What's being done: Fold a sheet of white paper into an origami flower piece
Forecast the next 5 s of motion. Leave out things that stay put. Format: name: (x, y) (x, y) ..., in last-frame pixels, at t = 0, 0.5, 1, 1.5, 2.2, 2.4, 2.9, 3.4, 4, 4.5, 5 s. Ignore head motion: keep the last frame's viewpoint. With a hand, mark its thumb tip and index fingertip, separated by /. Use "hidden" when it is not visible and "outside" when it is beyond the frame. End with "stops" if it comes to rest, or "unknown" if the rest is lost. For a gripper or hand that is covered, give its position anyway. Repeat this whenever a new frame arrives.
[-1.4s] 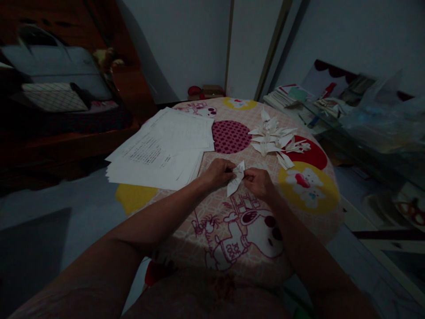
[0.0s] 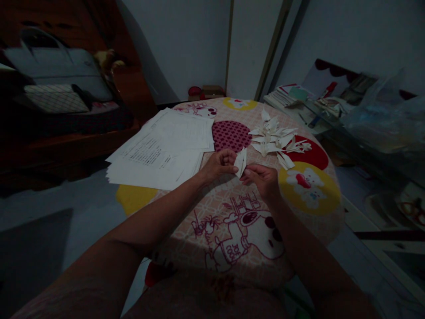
left hand: (240, 172)/(234, 161) (241, 173)/(238, 165) (242, 170)/(235, 164) (240, 170)/(236, 168) (242, 172)/(243, 167) (241, 173)/(243, 168) (242, 172)/(236, 168) (246, 174)/(242, 170) (247, 170)/(241, 172) (244, 170)/(238, 172) (243, 168)/(240, 169)
right hand: (245, 171)/(242, 171) (245, 171)/(242, 173) (244, 171)/(244, 172) (243, 172)/(244, 171) (242, 174)/(245, 173) (241, 174)/(244, 173) (243, 172)/(247, 170) (246, 171)/(250, 168) (241, 171)/(251, 169) (240, 174)/(245, 174) (247, 169)/(245, 172)

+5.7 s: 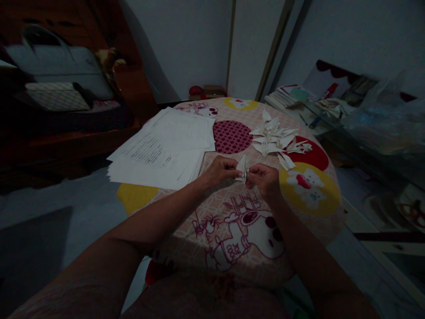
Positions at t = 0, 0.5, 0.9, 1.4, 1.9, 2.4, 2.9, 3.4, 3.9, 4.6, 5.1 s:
left hand: (245, 175)/(238, 177) (245, 175)/(237, 176) (245, 174)/(241, 164) (243, 177)/(238, 165) (242, 175)/(239, 171) (244, 174)/(238, 172) (241, 172)/(240, 173) (241, 175)/(241, 172) stops

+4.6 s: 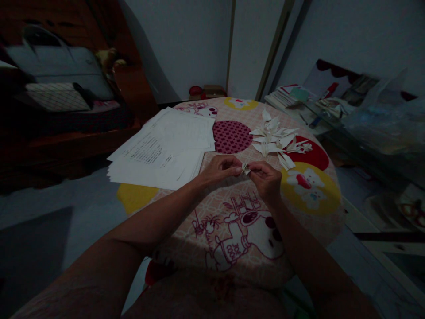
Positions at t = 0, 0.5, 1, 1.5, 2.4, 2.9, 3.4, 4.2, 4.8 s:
left hand: (243, 171)/(241, 171) (245, 169)/(242, 170) (243, 167)/(237, 172) (244, 166)/(241, 170) (241, 171)/(246, 172) (240, 176)/(247, 168) (243, 168)/(238, 171) (248, 175)/(238, 179) (249, 173)/(239, 180)

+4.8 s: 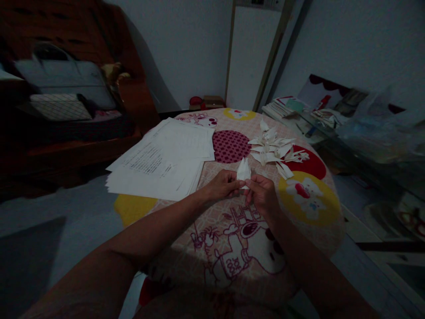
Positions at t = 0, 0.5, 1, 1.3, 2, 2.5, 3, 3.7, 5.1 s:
white folded origami paper: (244, 173) (242, 172) (242, 169) (242, 170) (244, 178) (244, 180) (246, 181) (242, 183) (242, 184)
left hand: (249, 184)/(238, 190) (240, 169)/(237, 182) (240, 173)/(235, 180) (238, 174)/(235, 180) (237, 177)/(237, 173) (237, 177)/(237, 172) (242, 179)/(239, 178) (241, 176)/(234, 181) unknown
right hand: (246, 180)/(248, 186) (243, 181)/(245, 185) (244, 181)/(252, 168) (245, 181)/(248, 174) (252, 177)/(248, 182) (247, 181)/(249, 181) (248, 180)/(252, 183) (249, 181)/(248, 180) (248, 181)/(245, 181)

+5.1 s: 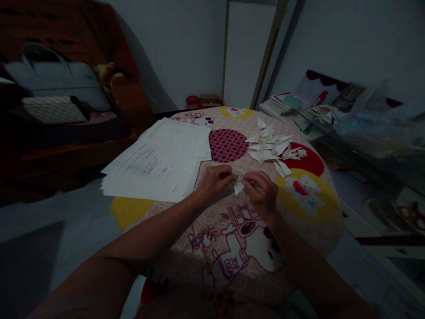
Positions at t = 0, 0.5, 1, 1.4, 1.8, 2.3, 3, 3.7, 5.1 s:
right hand: (245, 180)/(242, 179) (244, 180)/(244, 184) (246, 180)/(246, 182) (244, 182)/(244, 185) (242, 184)/(243, 187) (242, 185)/(244, 188) (243, 181)/(248, 190) (243, 181)/(247, 187) (249, 178)/(246, 178)

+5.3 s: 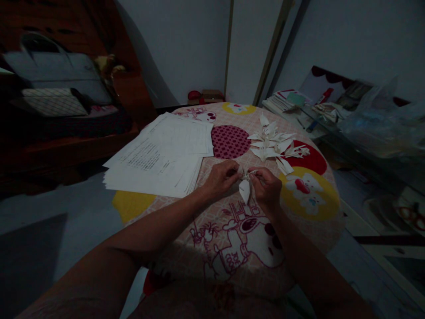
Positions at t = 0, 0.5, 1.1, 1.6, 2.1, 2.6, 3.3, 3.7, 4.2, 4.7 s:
white folded origami paper: (244, 183) (246, 182) (241, 184) (242, 184) (243, 185) (242, 180) (242, 176) (242, 174) stops
left hand: (242, 175)/(239, 175) (244, 175)/(240, 172) (241, 177)/(232, 184) (239, 177)/(235, 182) (242, 177)/(234, 184) (241, 173)/(235, 182) (240, 170)/(236, 175) (238, 166)/(238, 170) stops
right hand: (252, 175)/(249, 175) (253, 175)/(249, 173) (244, 177)/(245, 176) (245, 175)/(248, 175) (245, 176)/(245, 179) (249, 173)/(251, 177) (253, 173)/(257, 180) (253, 173)/(255, 180) (254, 174)/(253, 173) (255, 174)/(255, 174)

